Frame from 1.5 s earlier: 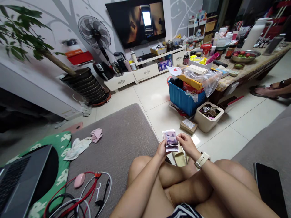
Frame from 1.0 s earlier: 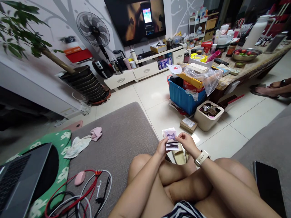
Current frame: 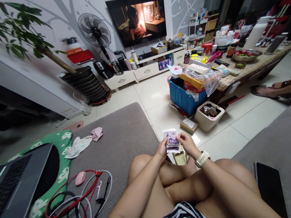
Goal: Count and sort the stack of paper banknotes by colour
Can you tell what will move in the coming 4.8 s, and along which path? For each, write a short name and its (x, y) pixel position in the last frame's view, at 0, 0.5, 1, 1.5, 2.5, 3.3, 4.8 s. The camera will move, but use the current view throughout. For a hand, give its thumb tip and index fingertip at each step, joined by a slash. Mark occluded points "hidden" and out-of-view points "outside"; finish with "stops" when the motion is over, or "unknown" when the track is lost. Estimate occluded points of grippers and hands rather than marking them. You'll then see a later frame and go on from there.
stack of purple banknotes: (171, 141) (171, 141) (172, 141) (173, 144) (176, 149) (172, 144) (169, 140)
right hand: (176, 137)/(177, 140) (176, 136)/(178, 141) (175, 138)/(178, 143) (176, 145)/(178, 143) (174, 147)/(182, 149) (174, 141)/(178, 142) (174, 136)/(175, 135)

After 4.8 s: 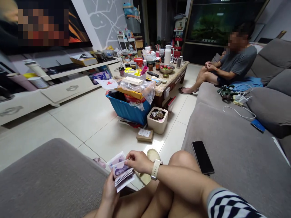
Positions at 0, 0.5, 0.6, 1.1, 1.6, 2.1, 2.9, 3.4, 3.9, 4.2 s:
left hand: (118, 168)/(120, 165) (115, 168)/(120, 164) (115, 168)/(120, 163) (116, 168)/(120, 165) (120, 167)/(124, 167) (121, 169)/(127, 167) (117, 169)/(124, 168) (117, 170)/(124, 170) (119, 170)/(124, 168) (123, 170)/(126, 169)
right hand: (125, 164)/(126, 162) (123, 166)/(125, 167) (122, 166)/(126, 167) (121, 167)/(125, 169) (125, 168)/(131, 164) (129, 161)/(133, 165) (127, 165)/(130, 167) (126, 165)/(131, 167) (126, 164)/(133, 168) (129, 163)/(134, 166)

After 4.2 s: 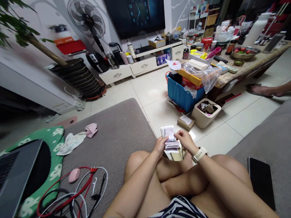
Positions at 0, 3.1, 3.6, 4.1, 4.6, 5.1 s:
stack of purple banknotes: (170, 139) (164, 137) (165, 138) (165, 138) (170, 142) (170, 142)
left hand: (169, 136)/(170, 137) (160, 135)/(165, 135) (162, 134)/(166, 134) (164, 133)/(166, 134) (169, 138)/(169, 137) (168, 135)/(169, 136)

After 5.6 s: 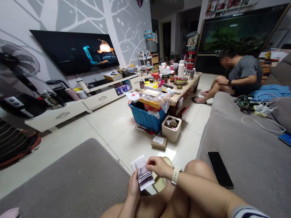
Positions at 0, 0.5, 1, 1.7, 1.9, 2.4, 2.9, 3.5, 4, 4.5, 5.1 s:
stack of purple banknotes: (143, 173) (143, 171) (144, 172) (140, 165) (148, 160) (143, 170) (152, 168) stops
left hand: (139, 167)/(143, 167) (139, 167)/(142, 166) (140, 167)/(144, 168) (138, 163)/(144, 160) (142, 161)/(148, 158) (138, 163)/(145, 161) (148, 165)/(149, 162) (144, 163)/(149, 163) (144, 163)/(148, 163) (147, 165)/(150, 164) (145, 162)/(148, 162)
right hand: (148, 168)/(147, 168) (148, 170)/(147, 170) (149, 168)/(149, 169) (155, 166)/(148, 162) (155, 161)/(153, 159) (154, 172)/(146, 175) (154, 157)/(158, 160) (154, 160)/(157, 163) (152, 159)/(155, 166) (153, 160)/(157, 164) (152, 160)/(154, 162)

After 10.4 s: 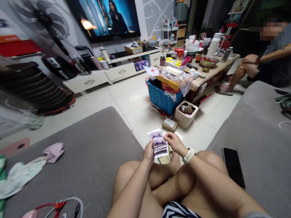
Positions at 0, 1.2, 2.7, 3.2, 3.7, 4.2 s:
right hand: (163, 137)/(165, 140) (165, 137)/(167, 140) outside (168, 131)/(170, 136) (162, 132)/(166, 137) (160, 145)/(164, 138)

